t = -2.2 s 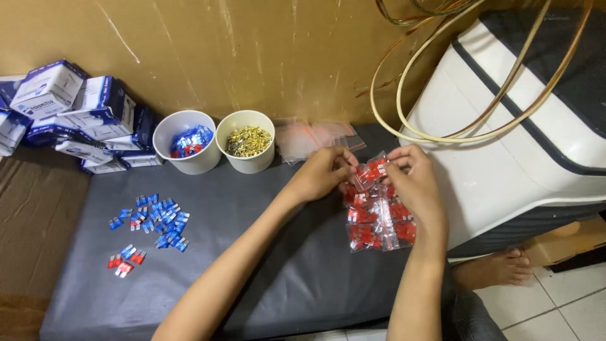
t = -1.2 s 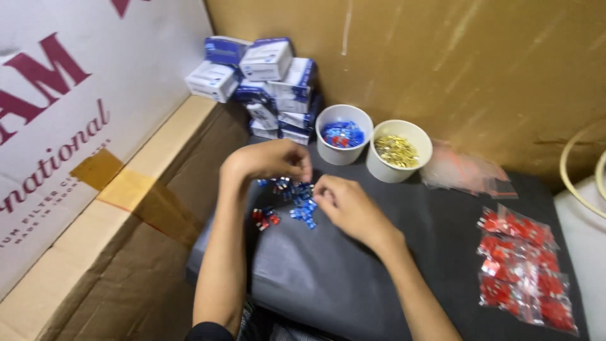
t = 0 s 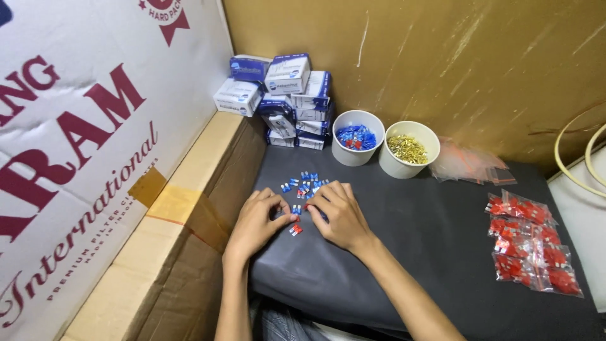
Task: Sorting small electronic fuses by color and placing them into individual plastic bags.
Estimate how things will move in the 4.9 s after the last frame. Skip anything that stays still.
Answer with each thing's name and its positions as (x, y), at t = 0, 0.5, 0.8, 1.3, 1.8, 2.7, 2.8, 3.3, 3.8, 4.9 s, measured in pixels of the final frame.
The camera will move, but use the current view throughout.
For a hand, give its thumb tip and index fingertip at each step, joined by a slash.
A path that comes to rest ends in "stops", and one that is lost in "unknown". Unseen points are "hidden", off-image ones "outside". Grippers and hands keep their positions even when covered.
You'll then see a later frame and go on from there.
red blade fuse: (308, 207) (310, 207) (315, 202) (383, 209) (401, 206) (399, 207) (399, 207) (399, 207) (399, 207) hidden
red blade fuse: (295, 219) (299, 220) (300, 215) (348, 211) (393, 207) (390, 205) (390, 205) (390, 205) (390, 205) hidden
red blade fuse: (295, 229) (295, 229) (295, 229) (295, 229) (295, 229) (295, 229) (295, 229) (297, 223) hidden (393, 207)
red blade fuse: (301, 193) (301, 193) (301, 193) (301, 193) (301, 193) (304, 190) (304, 190) (304, 189) (303, 190) (378, 210)
left hand: (296, 221)/(287, 216) (296, 225)/(292, 219) (295, 219)/(293, 213) (309, 213)/(311, 210) (391, 207)/(392, 202) (301, 194)/(301, 180) (301, 195)/(300, 177) (301, 196)/(303, 184) (303, 197)/(301, 187) (369, 164)/(362, 177)
right hand: (308, 206)/(309, 206) (310, 205)/(311, 206) (315, 201)/(316, 202) (383, 209)/(382, 210) (401, 204)/(397, 207) (294, 237)/(293, 227) (295, 234)/(297, 228) (297, 228)/(301, 220) (298, 221)/(304, 220) (402, 192)/(397, 195)

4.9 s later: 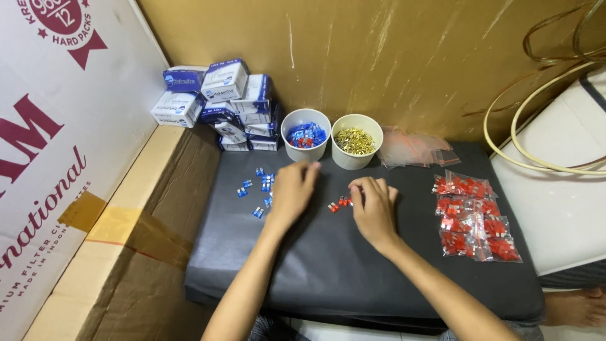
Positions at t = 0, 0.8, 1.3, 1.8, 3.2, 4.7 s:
white paper cup of blue fuses: (306, 134) (305, 150) (293, 158) (296, 158) (286, 155) (294, 158)
left hand: (318, 163)/(315, 176) (287, 165)/(281, 180) (269, 149)/(272, 146) (268, 151)/(273, 150) (256, 146)/(265, 142) (264, 150)/(273, 144)
right hand: (353, 187)/(349, 190) (316, 170)/(325, 167) (310, 167)/(317, 154) (294, 181)/(301, 179) (271, 205)/(265, 189) (267, 200)/(280, 169)

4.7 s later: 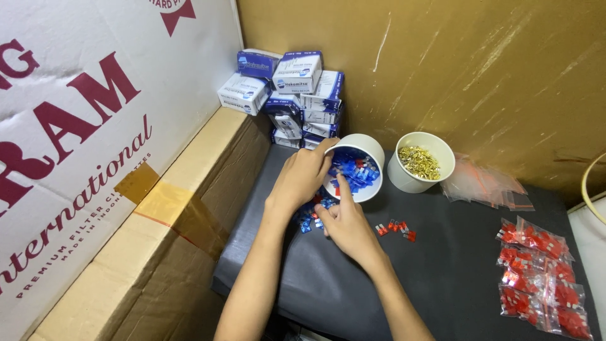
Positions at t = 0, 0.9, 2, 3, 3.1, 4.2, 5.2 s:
white paper cup of blue fuses: (353, 168) (346, 164) (349, 165) (363, 166) (363, 161) (368, 145) (368, 145)
left hand: (327, 154)/(336, 148) (320, 149)/(328, 144) (323, 151)/(328, 151) (342, 158)/(340, 157) (343, 157)/(341, 155) (310, 206)/(313, 193) (340, 193)/(337, 190)
right hand: (319, 207)/(336, 176) (336, 199)/(347, 172) (340, 198)/(339, 190) (365, 184)/(367, 188) (361, 185)/(365, 179) (325, 216)/(320, 202) (347, 198)/(346, 189)

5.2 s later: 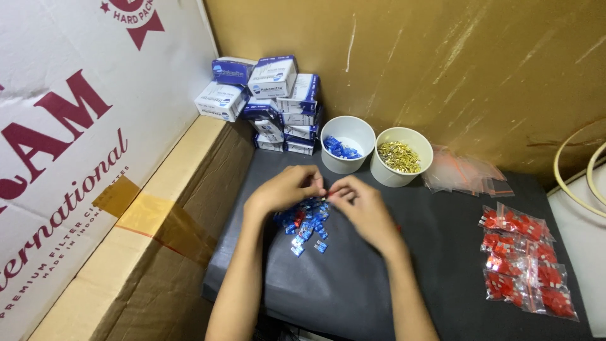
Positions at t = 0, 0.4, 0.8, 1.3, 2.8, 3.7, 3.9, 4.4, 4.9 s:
left hand: (322, 193)/(320, 190) (359, 205)/(357, 204) (366, 208)/(362, 206) (372, 230)/(368, 212) (368, 231)/(367, 221) (292, 218)/(296, 205) (289, 215)/(299, 201) (293, 218)/(302, 201) (304, 199)/(309, 187)
right hand: (330, 197)/(329, 188) (393, 211)/(394, 208) (405, 211)/(402, 207) (392, 232)/(393, 216) (396, 221)/(386, 215) (331, 223)/(324, 217) (309, 227)/(305, 219) (298, 231)/(295, 226) (305, 207)/(305, 209)

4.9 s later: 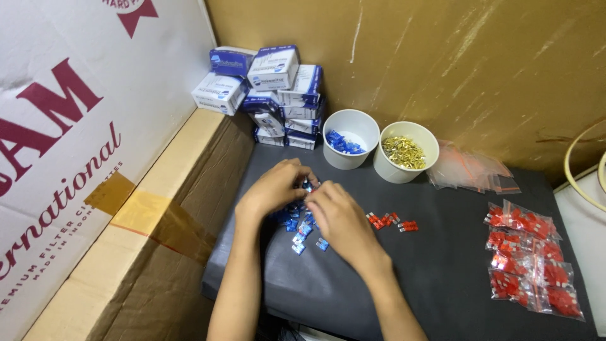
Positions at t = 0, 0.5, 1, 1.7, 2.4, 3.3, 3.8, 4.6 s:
white paper cup of blue fuses: (349, 138) (349, 138) (349, 138) (349, 138) (349, 138) (351, 157) (337, 165) (340, 162)
left hand: (307, 195)/(311, 183) (376, 209)/(375, 201) (374, 209)/(375, 201) (295, 209)/(301, 200) (303, 200)/(304, 189) (333, 176)/(325, 186) (319, 162)/(317, 155) (333, 168)/(316, 152)
right hand: (308, 204)/(308, 205) (410, 202)/(406, 208) (404, 199)/(396, 196) (321, 221)/(316, 223) (305, 239)/(301, 233) (360, 176)/(367, 182) (359, 180)/(371, 176) (324, 191)/(335, 172)

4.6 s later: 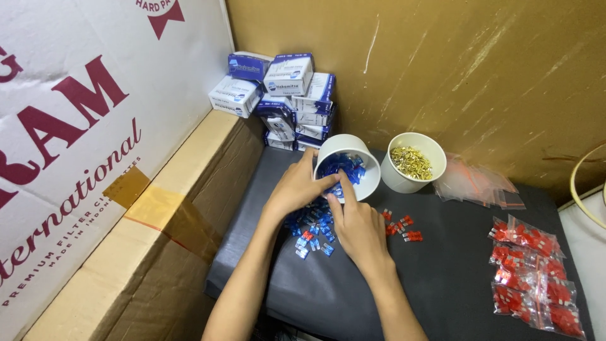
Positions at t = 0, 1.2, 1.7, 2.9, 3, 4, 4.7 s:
white paper cup of blue fuses: (347, 169) (351, 174) (352, 172) (355, 180) (354, 180) (353, 166) (355, 153)
left hand: (341, 174)/(324, 158) (337, 180)/(325, 160) (338, 180)/(325, 160) (350, 171)/(330, 173) (345, 167)/(328, 173) (321, 147)/(329, 188) (320, 191)/(319, 189)
right hand: (331, 196)/(341, 178) (349, 192)/(364, 179) (358, 188)/(361, 180) (362, 181)/(363, 179) (358, 185)/(357, 185) (347, 187)/(358, 190) (342, 188)/(347, 173)

